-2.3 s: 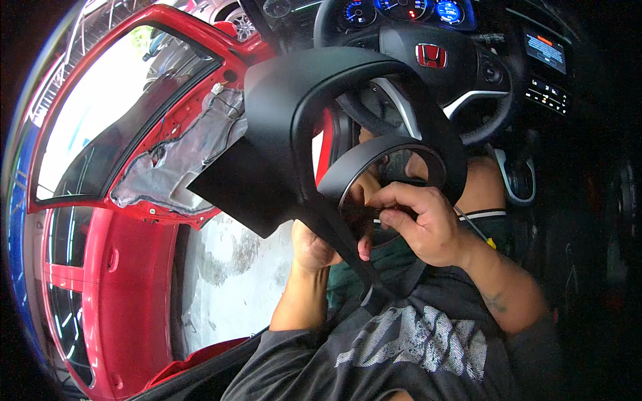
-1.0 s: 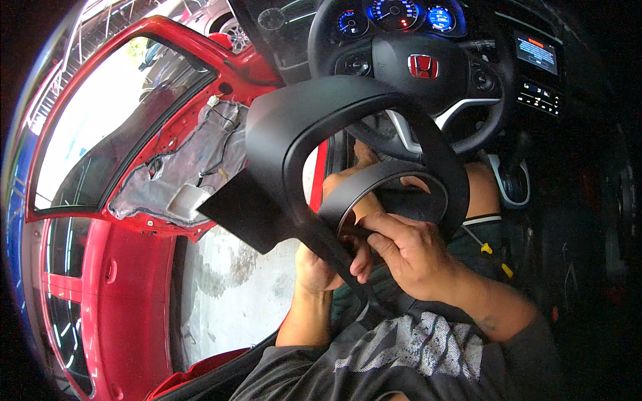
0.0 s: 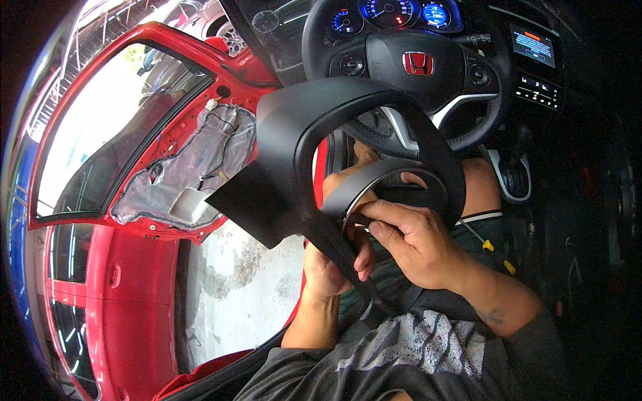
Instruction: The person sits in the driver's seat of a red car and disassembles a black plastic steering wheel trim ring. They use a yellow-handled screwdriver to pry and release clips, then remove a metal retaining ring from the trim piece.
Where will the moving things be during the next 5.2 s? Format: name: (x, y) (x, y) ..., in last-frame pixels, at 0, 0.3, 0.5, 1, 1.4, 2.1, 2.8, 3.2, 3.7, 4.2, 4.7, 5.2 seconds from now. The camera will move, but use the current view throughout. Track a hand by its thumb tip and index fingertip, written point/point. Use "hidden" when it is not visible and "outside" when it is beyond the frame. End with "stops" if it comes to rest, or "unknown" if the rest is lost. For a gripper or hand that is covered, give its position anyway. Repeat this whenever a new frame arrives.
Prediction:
black plastic gauge trim bezel: (346, 185) (353, 178) (366, 175) (383, 177) (369, 169) (437, 222) (445, 218) (450, 227) (355, 199) (407, 227) (419, 242) (413, 238)
small silver wrench: (362, 228) hidden hidden hidden hidden (403, 238) (409, 241) (404, 251) hidden hidden hidden (378, 236)
left hand: (310, 222)/(364, 218) (311, 226)/(374, 207) (303, 233)/(378, 211) (322, 234)/(384, 217) (319, 233)/(368, 208) (428, 287)/(448, 241) (426, 283)/(447, 248) (385, 279)/(384, 241) (306, 264)/(354, 221) (337, 261)/(372, 223) (350, 276)/(380, 246) (405, 290)/(414, 255)
right hand: (374, 224)/(362, 212) (366, 224)/(359, 228) (368, 231)/(362, 245) (370, 238)/(369, 257) (375, 232)/(365, 229) (446, 253)/(420, 238) (441, 260)/(421, 243) (392, 250)/(380, 240) (370, 243)/(367, 233) (391, 250)/(389, 237) (383, 244)/(382, 226) (398, 262)/(393, 243)

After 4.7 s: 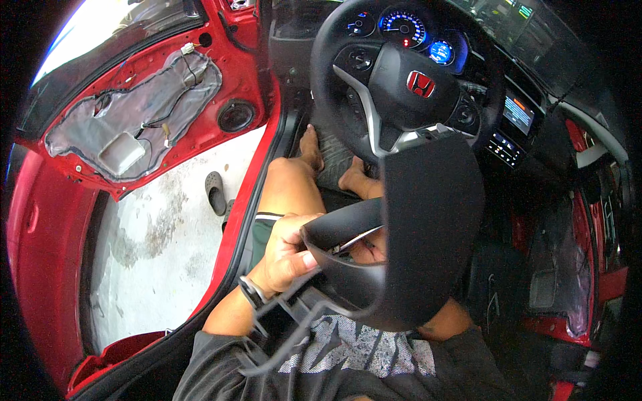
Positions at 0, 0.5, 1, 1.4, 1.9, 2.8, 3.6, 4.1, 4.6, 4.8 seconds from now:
black plastic gauge trim bezel: (386, 241) (372, 237) (364, 240) (362, 251) (344, 252) (294, 231) (279, 231) (279, 230) (283, 236) (281, 235)
small silver wrench: hidden (338, 228) (342, 244) (337, 265) (315, 272) (288, 252) (286, 249) (286, 251) (289, 255) (290, 255)
yellow and black screwdriver: (429, 261) (429, 261) (429, 261) (429, 261) (429, 261) (370, 219) (263, 153) (267, 152) (291, 172) (290, 174)
left hand: (312, 263)/(342, 238) (359, 287)/(377, 253) (365, 277)/(365, 251) (332, 275)/(341, 251) (317, 307)/(302, 268) (290, 279)/(280, 249) (287, 274)/(277, 248) (284, 278)/(279, 248) (289, 280)/(283, 251) (291, 280)/(286, 250)
right hand: (345, 236)/(351, 217) (349, 259)/(345, 239) (357, 275)/(349, 258) (352, 289)/(337, 268) (416, 305)/(410, 298) (392, 233)/(377, 213) (288, 206)/(297, 204) (292, 210)/(301, 209) (303, 233)/(310, 227) (307, 235)/(313, 228)

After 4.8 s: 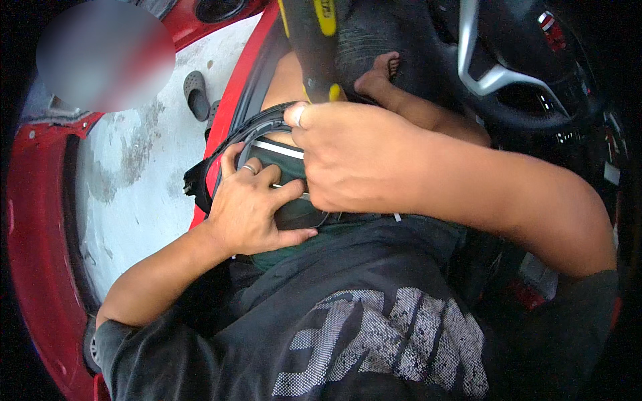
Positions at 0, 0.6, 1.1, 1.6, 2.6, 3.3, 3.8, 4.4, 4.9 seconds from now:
black plastic gauge trim bezel: (291, 165) (325, 194) (319, 156) (322, 154) (332, 150) (334, 146) (331, 141) (326, 136) (329, 144)
small silver wrench: (304, 195) (301, 187) (298, 187) (300, 186) (306, 177) (307, 177) (306, 173) (306, 165) (308, 171)
yellow and black screwdriver: (323, 80) (400, 151) (458, 225) (423, 269) (355, 293) (340, 286) (345, 288) (355, 265) (405, 295)
left hand: (305, 233)/(298, 189) (302, 229)/(294, 181) (297, 229)/(283, 183) (300, 229)/(286, 181) (313, 216)/(295, 173) (310, 214)/(294, 173) (316, 212)/(291, 172) (309, 202)/(292, 163) (315, 210)/(295, 171)
right hand: (338, 178)/(348, 167) (341, 124)/(340, 111) (430, 193)/(413, 181) (400, 234)/(383, 200) (349, 220)/(347, 200) (338, 232)/(319, 224) (329, 224)/(318, 221) (326, 209)/(318, 204) (388, 285)/(387, 202)

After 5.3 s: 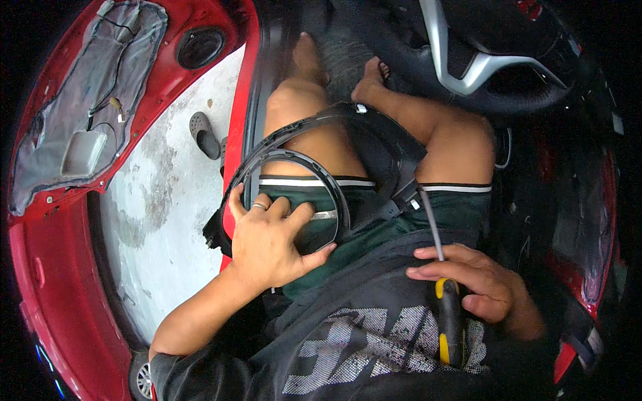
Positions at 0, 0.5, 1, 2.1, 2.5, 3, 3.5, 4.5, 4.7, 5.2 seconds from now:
black plastic gauge trim bezel: (326, 180) (318, 183) (313, 193) (318, 198) (330, 192) (309, 180) (328, 193) (338, 198) (341, 192) (271, 196)
small silver wrench: (319, 216) (319, 215) (317, 216) (321, 218) (320, 221) (315, 217) (317, 221) (327, 214) (337, 210) (309, 210)
yellow and black screwdriver: (445, 286) (457, 119) (304, 54) (295, 115) (296, 107) (338, 104) (364, 128) (324, 132) (329, 118) (359, 100)
left hand: (325, 250)/(303, 216) (325, 249)/(304, 216) (325, 248)/(304, 218) (325, 249)/(305, 219) (324, 252)/(307, 221) (324, 249)/(307, 215) (324, 251)/(303, 220) (332, 244)/(314, 212) (349, 231)/(323, 209) (354, 215)/(333, 200)
right hand: (455, 306)/(422, 270) (428, 169)/(415, 147) (321, 31)/(264, 69) (305, 95)/(293, 147) (300, 74)/(287, 129) (373, 99)/(336, 156) (404, 93)/(320, 139) (351, 106)/(316, 178) (355, 90)/(324, 166) (388, 105)/(354, 148)

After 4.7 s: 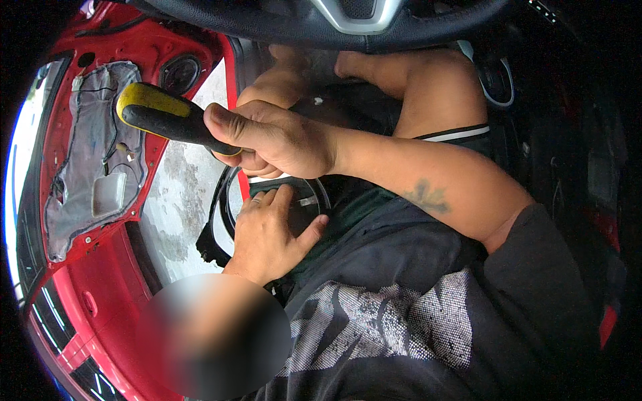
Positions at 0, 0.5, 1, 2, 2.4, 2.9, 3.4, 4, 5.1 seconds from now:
black plastic gauge trim bezel: (306, 182) (234, 203) (303, 172) (293, 186) (298, 182) (313, 187) (306, 175) (237, 190) (282, 179)
small silver wrench: (305, 202) (274, 207) (242, 214) (238, 215) (241, 210) hidden hidden hidden hidden
yellow and black screwdriver: (211, 135) (216, 112) (314, 76) (245, 126) (232, 129) (219, 120) (211, 106) (245, 111) (319, 102)
left hand: (320, 220)/(291, 202) (325, 203)/(303, 191) (314, 201)/(296, 190) (310, 208)/(294, 206) (313, 205)/(298, 202) (304, 194)/(303, 182) (300, 180)/(294, 173) (301, 184)/(290, 188) (298, 201)/(302, 173)
right hand: (209, 106)/(240, 172) (228, 107)/(257, 148) (314, 33)/(299, 104) (237, 106)/(268, 164) (234, 123)/(269, 168) (226, 146)/(268, 167) (216, 111)/(263, 147) (246, 127)/(263, 164) (331, 102)/(302, 87)

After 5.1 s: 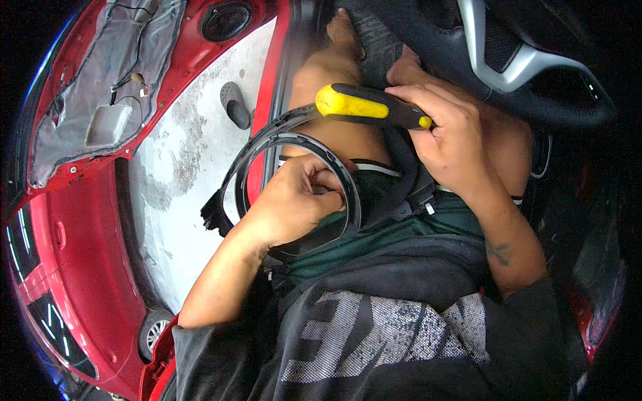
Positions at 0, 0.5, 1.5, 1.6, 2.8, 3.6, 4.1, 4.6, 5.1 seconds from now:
black plastic gauge trim bezel: (336, 175) (330, 178) (324, 177) (326, 177) (347, 185) (344, 185) (349, 184) (369, 198) (342, 262)
yellow and black screwdriver: (406, 115) (388, 119) (401, 121) (403, 121) (448, 153) (441, 147) (430, 148) (459, 131) (464, 226)
left hand: (342, 202)/(352, 174) (339, 202)/(345, 172) (333, 189)/(348, 183) (332, 190)/(345, 185) (353, 182)/(362, 169) (355, 184)/(365, 164) (358, 179)/(365, 165) (339, 186)/(347, 173) (262, 172)/(257, 148)
right hand: (417, 120)/(396, 93) (410, 116)/(381, 87) (420, 119)/(389, 87) (422, 121)/(391, 86) (456, 151)/(440, 112) (449, 149)/(433, 109) (445, 148)/(429, 111) (439, 150)/(451, 104) (447, 284)/(444, 224)

